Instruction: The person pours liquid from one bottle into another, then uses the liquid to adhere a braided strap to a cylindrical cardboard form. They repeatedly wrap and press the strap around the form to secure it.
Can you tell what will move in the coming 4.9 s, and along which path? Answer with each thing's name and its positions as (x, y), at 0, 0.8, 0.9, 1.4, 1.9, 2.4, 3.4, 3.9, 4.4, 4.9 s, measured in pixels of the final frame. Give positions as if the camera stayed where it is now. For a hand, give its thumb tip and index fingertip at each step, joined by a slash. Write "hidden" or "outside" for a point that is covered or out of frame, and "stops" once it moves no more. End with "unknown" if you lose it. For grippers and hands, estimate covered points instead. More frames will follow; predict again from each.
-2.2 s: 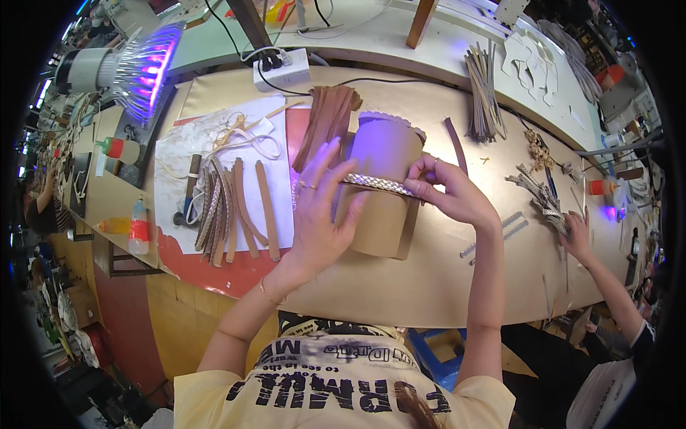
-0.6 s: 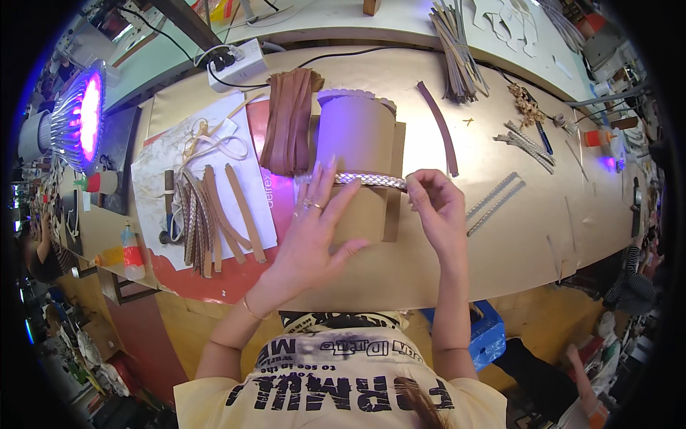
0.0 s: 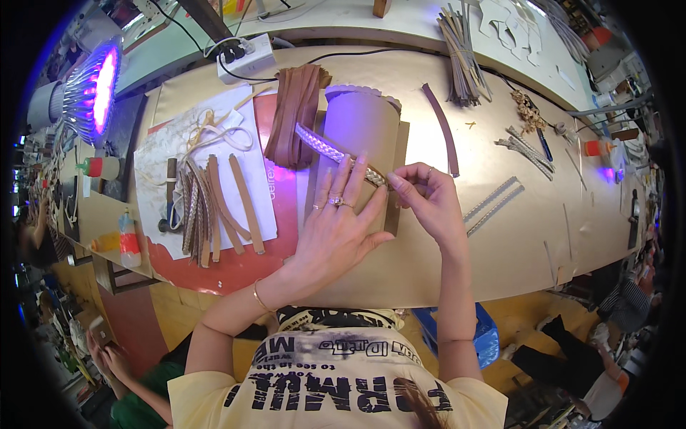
metallic braided strap with brown backing: (341, 158) (339, 161) (339, 160) (339, 164) (338, 160) (335, 153) (343, 171) (345, 171) (335, 175) (338, 171)
left hand: (386, 237)/(383, 189) (383, 242)/(375, 187) (382, 242)/(373, 188) (383, 240)/(371, 187) (394, 246)/(382, 195) (376, 231)/(357, 175) (390, 242)/(378, 188) (397, 237)/(381, 180) (388, 231)/(367, 178) (381, 233)/(362, 181)
right hand: (391, 178)/(391, 179) (387, 179)/(384, 179) (386, 179)/(384, 179) (383, 176)/(390, 186) (382, 144)/(396, 152) (384, 143)/(382, 138) (394, 175)/(393, 167) (389, 165)/(387, 153) (384, 157)/(380, 152) (381, 169)/(384, 162)

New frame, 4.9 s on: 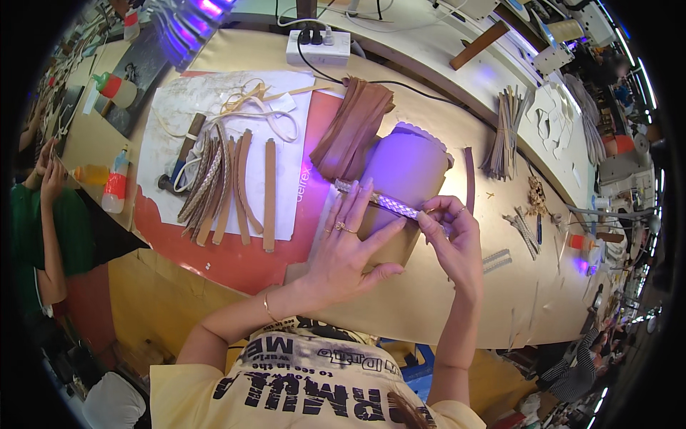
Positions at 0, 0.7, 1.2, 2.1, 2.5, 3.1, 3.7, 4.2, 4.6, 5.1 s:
metallic braided strap with brown backing: (379, 201) (394, 194) (397, 190) (371, 195) (378, 198) (381, 200) (382, 202) (382, 205) stops
left hand: (400, 269)/(400, 219) (418, 270)/(410, 234) (400, 242)/(396, 185) (391, 270)/(393, 221) (397, 272)/(396, 218) (397, 273)/(397, 218) (395, 276)/(395, 217) (389, 284)/(395, 220) stops
right hand: (420, 214)/(422, 207) (442, 224)/(440, 215) (438, 226)/(441, 217) (407, 211)/(413, 204) (418, 209)/(422, 194) (422, 213)/(429, 202) (421, 220)/(426, 218) (418, 226)/(431, 229) (415, 227)/(432, 233) (410, 226)/(428, 234)

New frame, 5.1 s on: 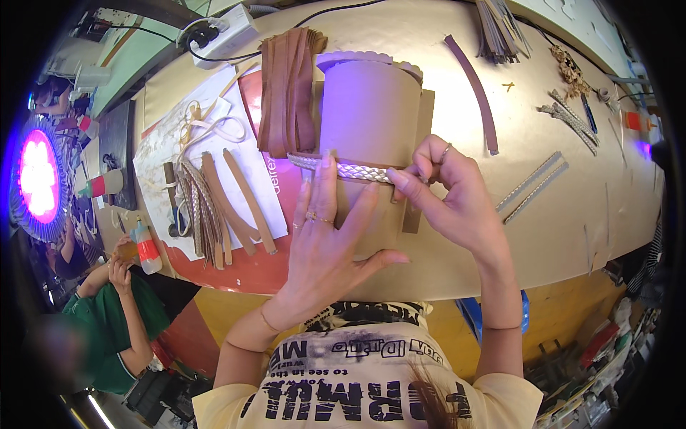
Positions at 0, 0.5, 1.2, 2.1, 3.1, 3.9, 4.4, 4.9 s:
metallic braided strap with brown backing: (343, 171) (350, 171) (344, 174) (344, 160) (402, 177) (394, 172) (354, 176) (240, 119)
cylindrical cardboard form: (367, 145) (367, 145) (367, 145) (367, 145) (390, 172) (397, 173) stops
left hand: (401, 258)/(374, 178) (403, 254)/(375, 170) (402, 251)/(370, 173) (382, 245)/(348, 159) (414, 262)/(382, 174) (375, 244)/(323, 173) (288, 180)/(306, 142) (186, 115)/(193, 91)
right hand: (393, 177)/(423, 179) (418, 180)/(428, 158) (404, 176)/(429, 169) (380, 235)/(393, 167) (426, 219)/(453, 166) (432, 210)/(431, 179) (355, 235)/(358, 208) (259, 179)/(269, 165)

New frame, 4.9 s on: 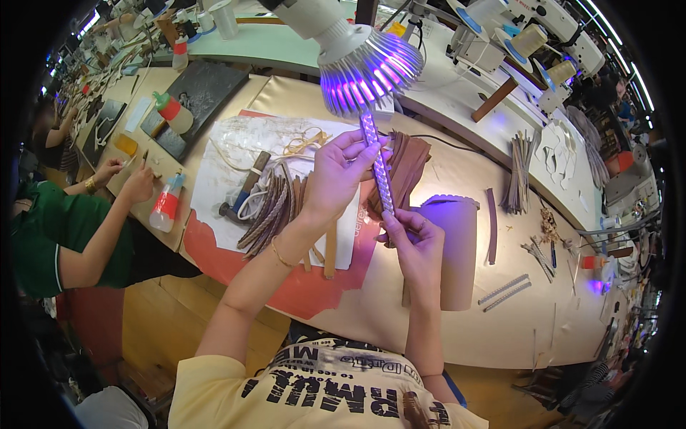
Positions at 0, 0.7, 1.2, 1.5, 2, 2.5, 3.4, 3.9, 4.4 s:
metallic braided strap with brown backing: (379, 172) (361, 187) (331, 226) (276, 207) stops
curved dark brown strip: (493, 226) (493, 226) (493, 226) (493, 226) (493, 226) (493, 226) (501, 213) (498, 202) (509, 213)
cylindrical cardboard form: (446, 254) (446, 254) (446, 254) (446, 254) (446, 254) (446, 254) (433, 248) stops
left hand: (376, 145)/(375, 132) (351, 153)/(356, 146) (329, 218)/(326, 204) (278, 203)/(267, 182) (270, 198)/(261, 178) (332, 230)/(332, 209) (430, 311)/(438, 296) (399, 174)/(388, 163) (373, 220)/(371, 207)
right hand: (387, 216)/(385, 212) (367, 221)/(362, 220) (338, 265)/(335, 263) (332, 273)/(336, 263) (382, 276)/(385, 263) (496, 281)/(494, 275) (496, 241)/(500, 235) (493, 203)/(498, 198) (410, 173)/(411, 165)

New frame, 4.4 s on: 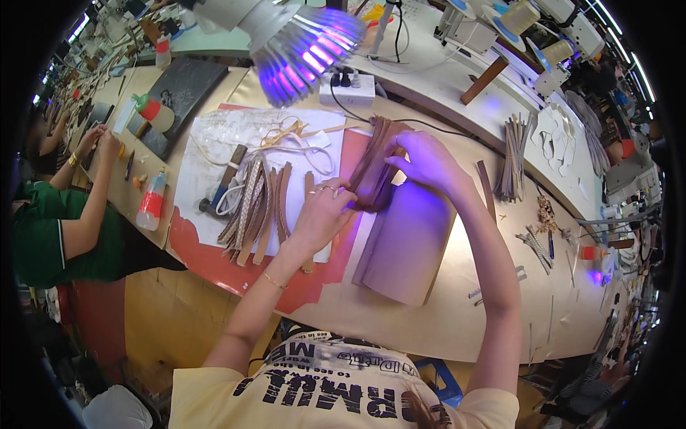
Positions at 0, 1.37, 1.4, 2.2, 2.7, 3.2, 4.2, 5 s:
flat brown leather strip: hidden (365, 172) (366, 170) (430, 183) (468, 243) (424, 230) (451, 241) (417, 233)
left hand: (354, 210)/(352, 197) (353, 163)/(351, 165) (353, 158)/(351, 161) (399, 226)/(400, 222) (395, 245)/(415, 243) (395, 220)/(401, 208) (419, 231)/(417, 244) (367, 211)/(364, 199)
right hand: (392, 160)/(393, 151) (369, 213)/(368, 183) (368, 213)/(367, 182) (432, 105)/(386, 102) (536, 177)/(506, 152) (444, 239)/(453, 220) (490, 251)/(483, 252) (506, 289)/(505, 290)

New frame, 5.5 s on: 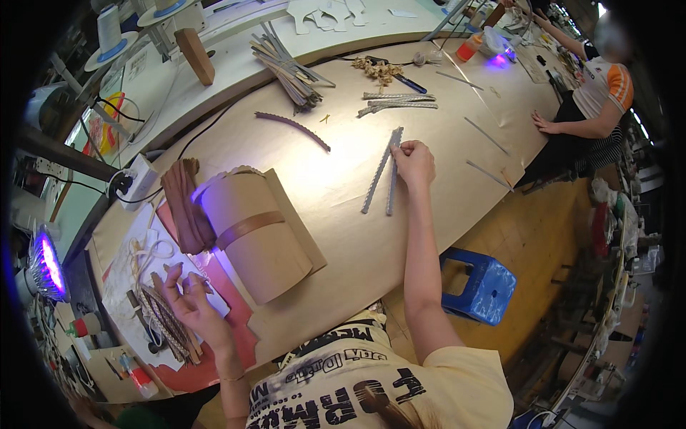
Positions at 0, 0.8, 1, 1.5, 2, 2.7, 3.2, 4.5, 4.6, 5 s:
metallic braided strap: (394, 172) (145, 230) (119, 239) (118, 237) (131, 212) (122, 194) (149, 261) (184, 266) stops
left hand: (191, 276)/(183, 267) (176, 233)/(165, 212) (145, 237)/(139, 219) (122, 234)/(118, 223) (137, 230)/(145, 209) (153, 235)/(141, 212) (200, 239)/(193, 189) (239, 243)/(247, 232) stops
right hand: (394, 148)/(404, 150) (199, 211)/(188, 210) (172, 219)/(155, 217) (139, 232)/(131, 219) (123, 193)/(130, 186) (133, 151)/(147, 128) (230, 211)/(230, 199) (234, 226)/(252, 223) (235, 228)/(252, 224) (236, 232)/(250, 225)

